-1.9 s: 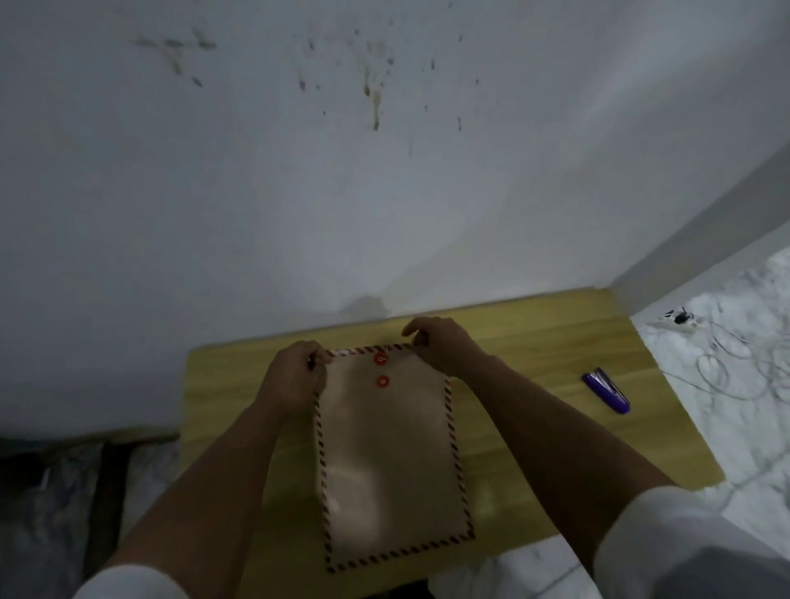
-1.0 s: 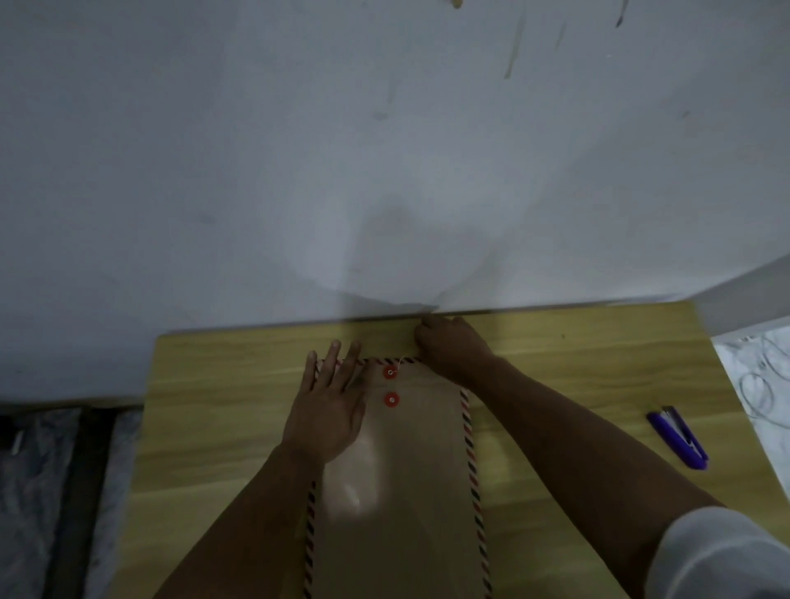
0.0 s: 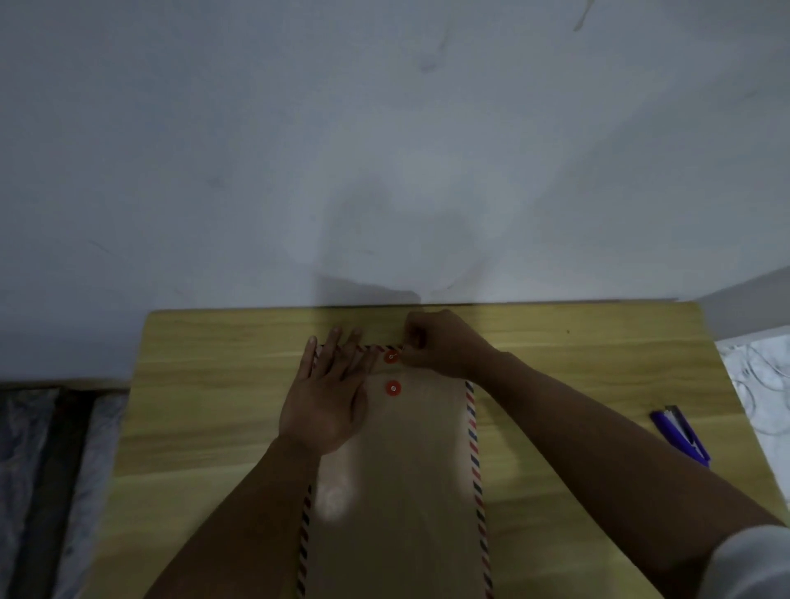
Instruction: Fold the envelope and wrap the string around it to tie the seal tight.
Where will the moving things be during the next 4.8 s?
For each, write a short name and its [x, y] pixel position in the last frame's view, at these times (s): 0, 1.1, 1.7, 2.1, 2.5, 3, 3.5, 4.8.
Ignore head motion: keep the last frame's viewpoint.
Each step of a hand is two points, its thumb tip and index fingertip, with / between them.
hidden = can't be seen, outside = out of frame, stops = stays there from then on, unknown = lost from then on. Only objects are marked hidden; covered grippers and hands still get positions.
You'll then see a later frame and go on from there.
left hand: [361, 386]/[370, 346] [364, 382]/[370, 343] [363, 381]/[363, 345] [361, 382]/[362, 349] [363, 382]/[362, 348] [361, 381]/[362, 347] [362, 381]/[363, 346] [371, 425]/[348, 358]
right hand: [403, 354]/[414, 345] [438, 492]/[450, 485] [450, 454]/[455, 450] [475, 489]/[472, 475] [422, 393]/[418, 395] [397, 399]/[413, 407] [403, 389]/[420, 394] [423, 403]/[413, 396]

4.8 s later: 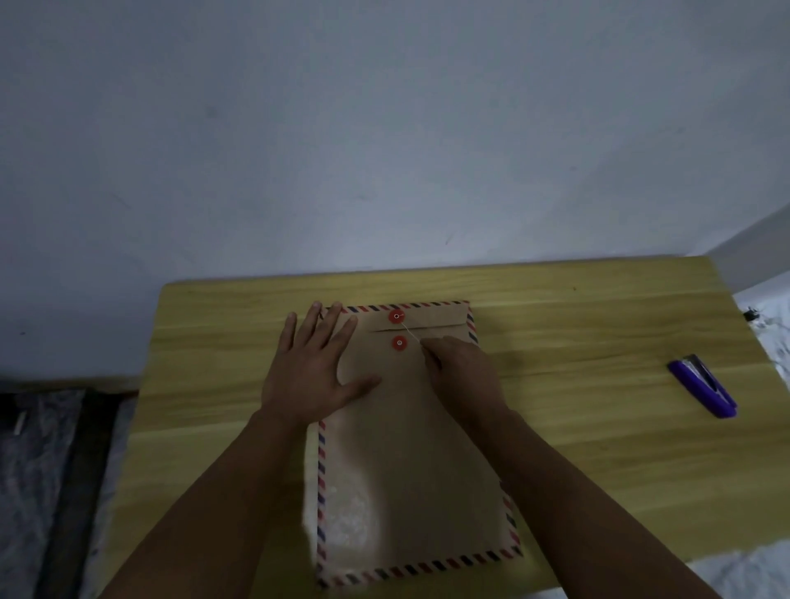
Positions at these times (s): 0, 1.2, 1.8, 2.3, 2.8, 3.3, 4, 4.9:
right hand: [426, 351]/[417, 349] [392, 316]/[387, 317] [393, 293]/[395, 291] [404, 335]/[395, 324] [404, 374]/[402, 358] [395, 323]/[395, 314] [395, 306]/[398, 304] [421, 382]/[417, 373]

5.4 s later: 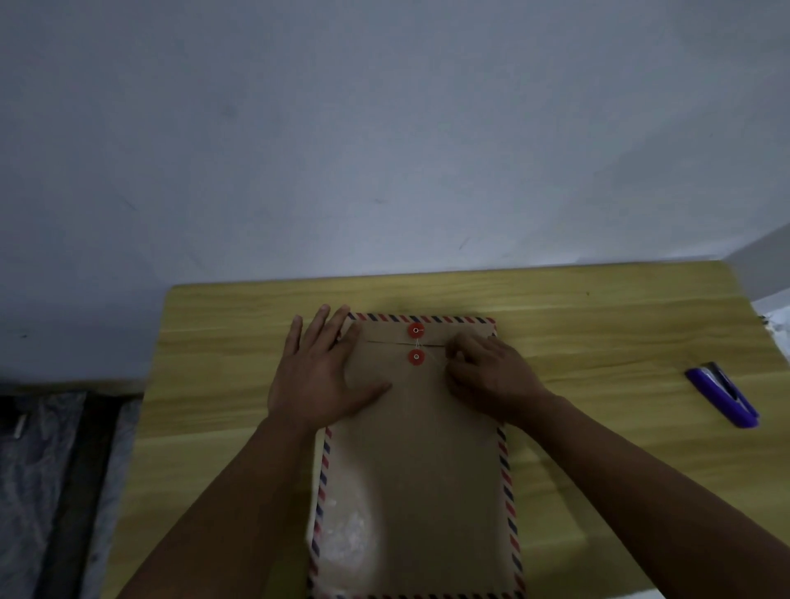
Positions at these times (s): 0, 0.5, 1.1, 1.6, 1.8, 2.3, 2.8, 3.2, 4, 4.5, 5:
right hand: [449, 372]/[458, 372] [430, 383]/[428, 373] [404, 343]/[400, 336] [426, 314]/[430, 311] [414, 305]/[419, 303] [400, 331]/[404, 327] [447, 384]/[442, 369] [449, 380]/[450, 368] [418, 383]/[411, 368] [429, 370]/[425, 370] [397, 375]/[394, 371]

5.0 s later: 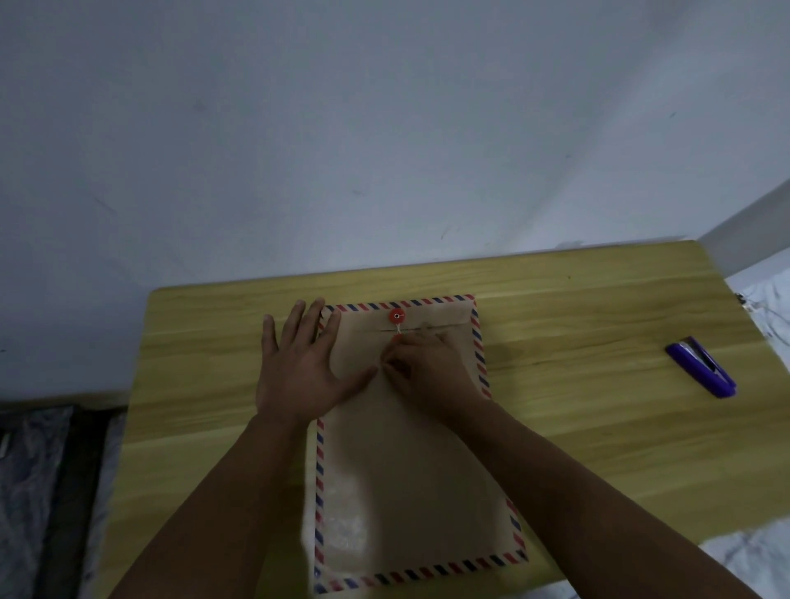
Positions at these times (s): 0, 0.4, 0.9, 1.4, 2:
brown string-tie envelope with striped border: [410, 432] [410, 433] [415, 453] [401, 481] [509, 451]
left hand: [372, 364]/[335, 310] [372, 366]/[336, 311] [384, 395]/[348, 339] [500, 527]/[432, 402] [417, 440]/[431, 385]
right hand: [386, 364]/[383, 362] [435, 366]/[440, 344] [469, 395]/[466, 378] [466, 388]/[482, 412] [602, 389]/[600, 368]

